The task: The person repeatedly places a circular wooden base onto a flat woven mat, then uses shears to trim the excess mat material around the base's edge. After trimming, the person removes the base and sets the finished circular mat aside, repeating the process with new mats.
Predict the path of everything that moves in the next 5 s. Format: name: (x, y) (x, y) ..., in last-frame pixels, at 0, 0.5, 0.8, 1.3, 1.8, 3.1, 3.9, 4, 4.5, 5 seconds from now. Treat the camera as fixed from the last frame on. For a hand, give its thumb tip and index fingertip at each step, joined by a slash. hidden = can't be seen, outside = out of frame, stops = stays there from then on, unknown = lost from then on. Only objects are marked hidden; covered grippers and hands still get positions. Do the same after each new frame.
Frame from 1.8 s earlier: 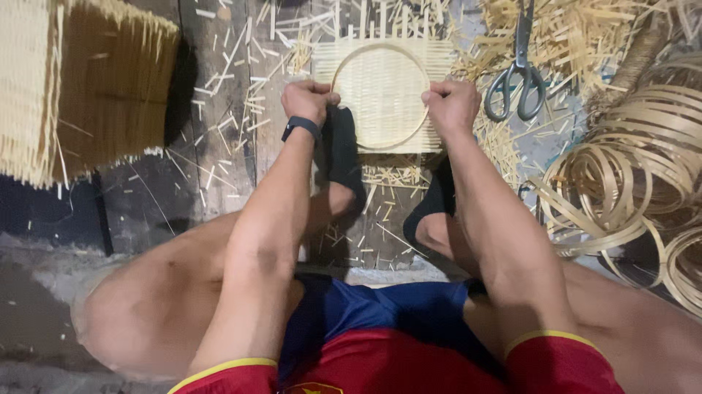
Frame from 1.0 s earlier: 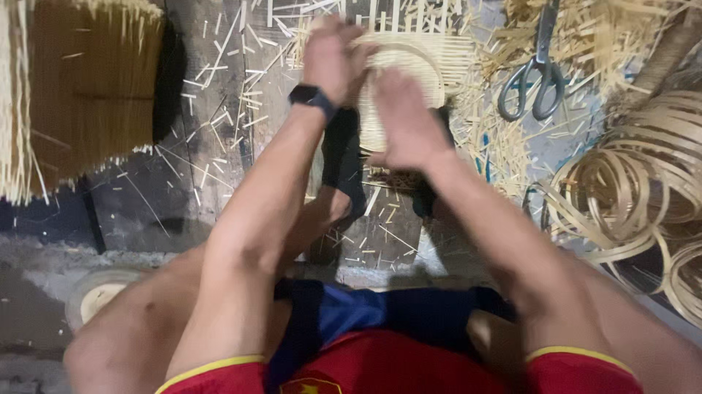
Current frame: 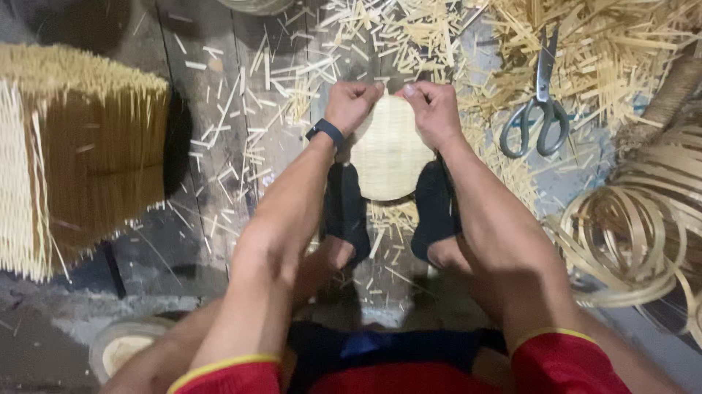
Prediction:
woven bamboo mat: (391, 146) (406, 98) (399, 126) (395, 130) (382, 132) (394, 139) (393, 132) (389, 138) (386, 138) (380, 135)
thin bamboo ring: (391, 146) (405, 96) (400, 108) (392, 125) (379, 125) (391, 131) (394, 136) (392, 135) (390, 137) (385, 140)
round wooden base: hidden hidden (392, 131) (394, 123) (378, 123) (391, 130) (394, 135) (391, 134) (390, 137) (384, 139)
grey metal shears: (539, 101) (539, 101) (541, 97) (538, 144) (447, 153) (458, 119) (461, 120) (468, 118) (455, 112) (457, 114)
left hand: (379, 82)/(372, 99) (393, 119)/(385, 97) (389, 183)/(403, 165) (414, 156)/(396, 93) (403, 152)/(370, 87) (410, 164)/(401, 110) (412, 164)/(394, 108) (406, 170)/(400, 109) (409, 167)/(392, 108) (395, 181)/(407, 120)
right hand: (407, 89)/(400, 93) (613, 147)/(614, 140) (520, 140)/(543, 124) (504, 160)/(509, 164) (431, 162)/(441, 176) (474, 137)/(492, 124) (477, 134)/(491, 122) (480, 131)/(492, 119) (478, 128)/(495, 118) (472, 127)/(490, 115)

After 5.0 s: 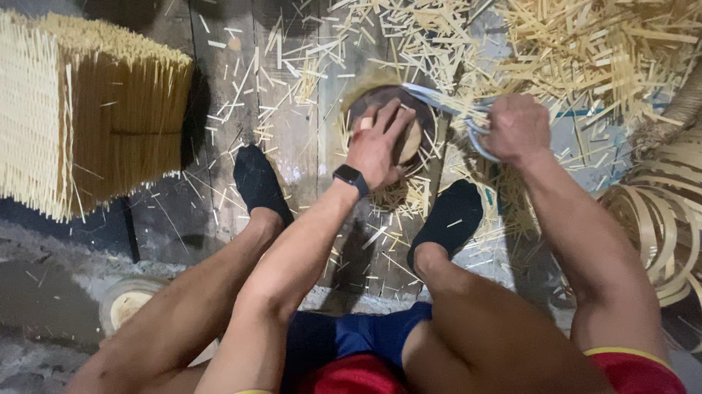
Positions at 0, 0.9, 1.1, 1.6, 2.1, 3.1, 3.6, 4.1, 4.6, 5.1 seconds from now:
thin bamboo ring: (392, 131) (395, 135) (397, 136) (398, 135) (401, 138) (408, 150) (408, 151) (410, 145) (407, 137) (420, 144)
round wooden base: (391, 130) (396, 135) (398, 136) (397, 137) (399, 139) (407, 152) (407, 152) (410, 146) (407, 138) (424, 145)
grey metal shears: (465, 112) (472, 115) (460, 112) (468, 113) (485, 104) (516, 111) stops
left hand: (399, 172)/(412, 112) (410, 170)/(399, 107) (409, 175)/(408, 111) (401, 177)/(418, 120) (387, 181)/(427, 137) (411, 115)/(404, 99) (373, 127)/(362, 132) (367, 148)/(363, 149) (378, 162)/(381, 164) (400, 126)/(403, 122)
right hand: (480, 125)/(498, 114) (486, 122)/(508, 118) (477, 125)/(498, 113) (489, 119)/(502, 108) (498, 119)/(517, 119) (444, 127)/(450, 125) (470, 141)/(466, 147) (448, 158)/(450, 161) (435, 165)/(438, 168) (411, 163)/(442, 141)

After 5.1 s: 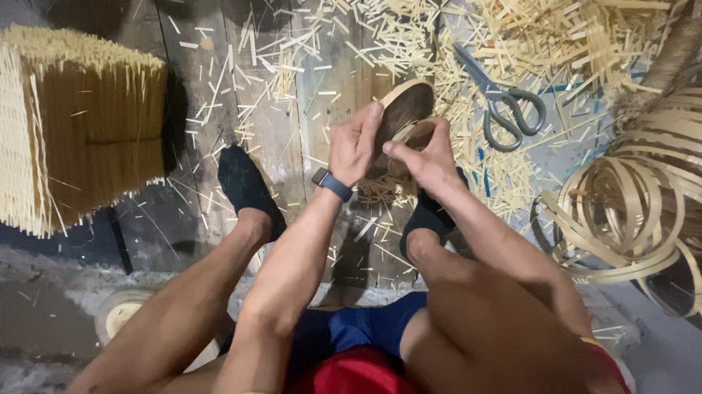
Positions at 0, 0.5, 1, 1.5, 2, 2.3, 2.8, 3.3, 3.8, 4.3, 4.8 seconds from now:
woven bamboo mat: hidden (364, 112) outside outside outside stops
thin bamboo ring: (399, 126) (364, 112) outside outside outside stops
round wooden base: (405, 127) (494, 119) (483, 118) (478, 115) (411, 96) (373, 92) (373, 94) (373, 94) hidden hidden hidden
woven bamboo mat: hidden hidden outside outside outside outside outside outside (380, 100) stops
left hand: (376, 108)/(381, 104) (336, 91)/(329, 79) (313, 44)/(322, 18) outside (349, 56)/(343, 50) (329, 82)/(320, 70) (43, 107)/outside (46, 66)/(16, 37) (338, 125)/(316, 108) (321, 109)/(311, 105) (277, 79)/(262, 69)
right hand: (392, 146)/(423, 122) (510, 131)/(491, 115) (496, 131)/(489, 106) (491, 121)/(488, 103) (452, 82)/(423, 76) (403, 98)/(398, 98) (430, 119)/(420, 129) (441, 109)/(427, 116) (419, 107)/(424, 97) (473, 113)/(490, 95) outside

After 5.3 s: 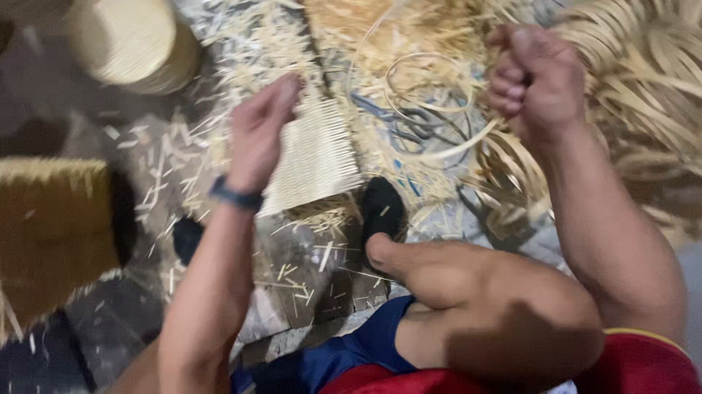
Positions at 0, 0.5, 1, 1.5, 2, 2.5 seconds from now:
thin bamboo ring: (428, 93) (323, 86) (258, 124) (283, 140) (286, 152) (289, 153)
coiled bamboo ring: (428, 85) (420, 85) (413, 84) (406, 84) stops
left hand: (285, 95)/(293, 84) (334, 159)/(332, 135) (183, 100)/(196, 125) (202, 122)/(217, 142) (245, 162)/(236, 154) (247, 160)/(239, 159)
right hand: (525, 31)/(497, 51) outside/(354, 27) (297, 78)/(337, 106) (321, 87)/(320, 106) (322, 135)/(322, 128) (327, 137)/(329, 133)

